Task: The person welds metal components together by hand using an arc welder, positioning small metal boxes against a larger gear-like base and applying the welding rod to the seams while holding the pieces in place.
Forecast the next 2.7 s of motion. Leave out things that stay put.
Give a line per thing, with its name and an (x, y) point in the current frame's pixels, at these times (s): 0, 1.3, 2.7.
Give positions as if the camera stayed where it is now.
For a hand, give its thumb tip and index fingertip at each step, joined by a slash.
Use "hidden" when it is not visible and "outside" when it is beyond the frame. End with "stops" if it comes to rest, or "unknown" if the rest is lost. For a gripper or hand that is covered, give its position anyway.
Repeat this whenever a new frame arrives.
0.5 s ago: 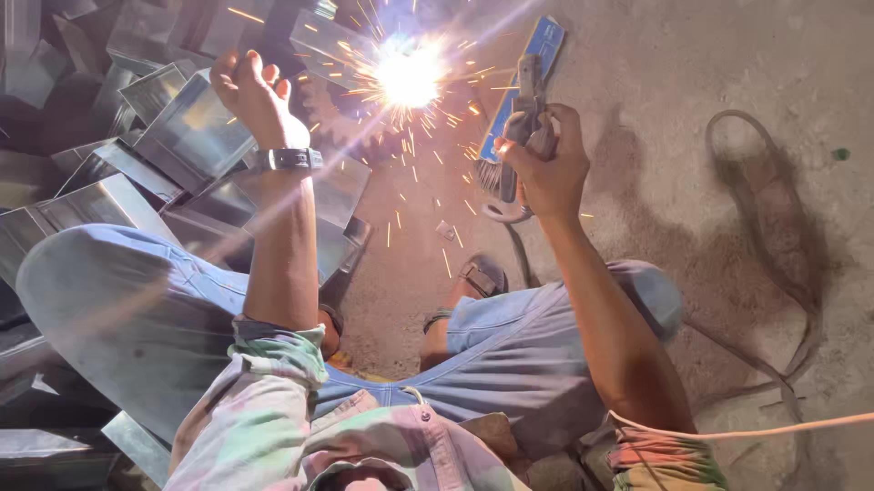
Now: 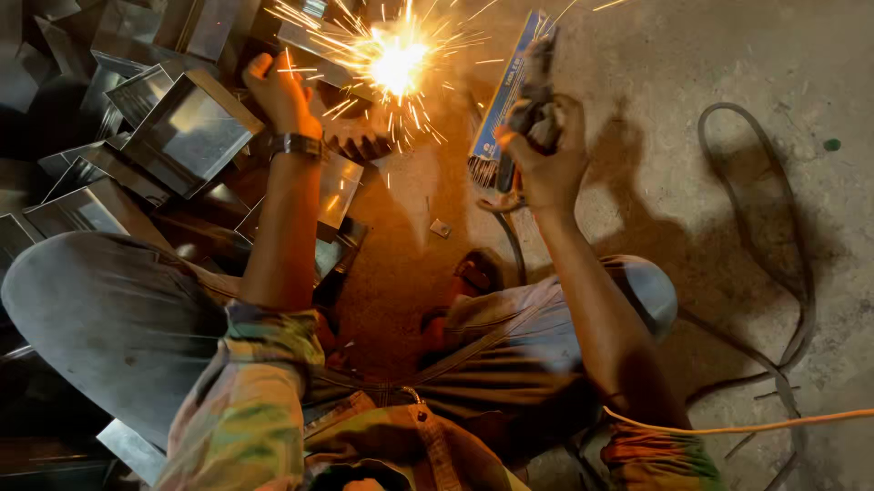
small sheet-metal box: (325, 45) (363, 80) (361, 76)
left hand: (283, 53)/(271, 56) (351, 24)/(353, 9) (314, 72)/(323, 50)

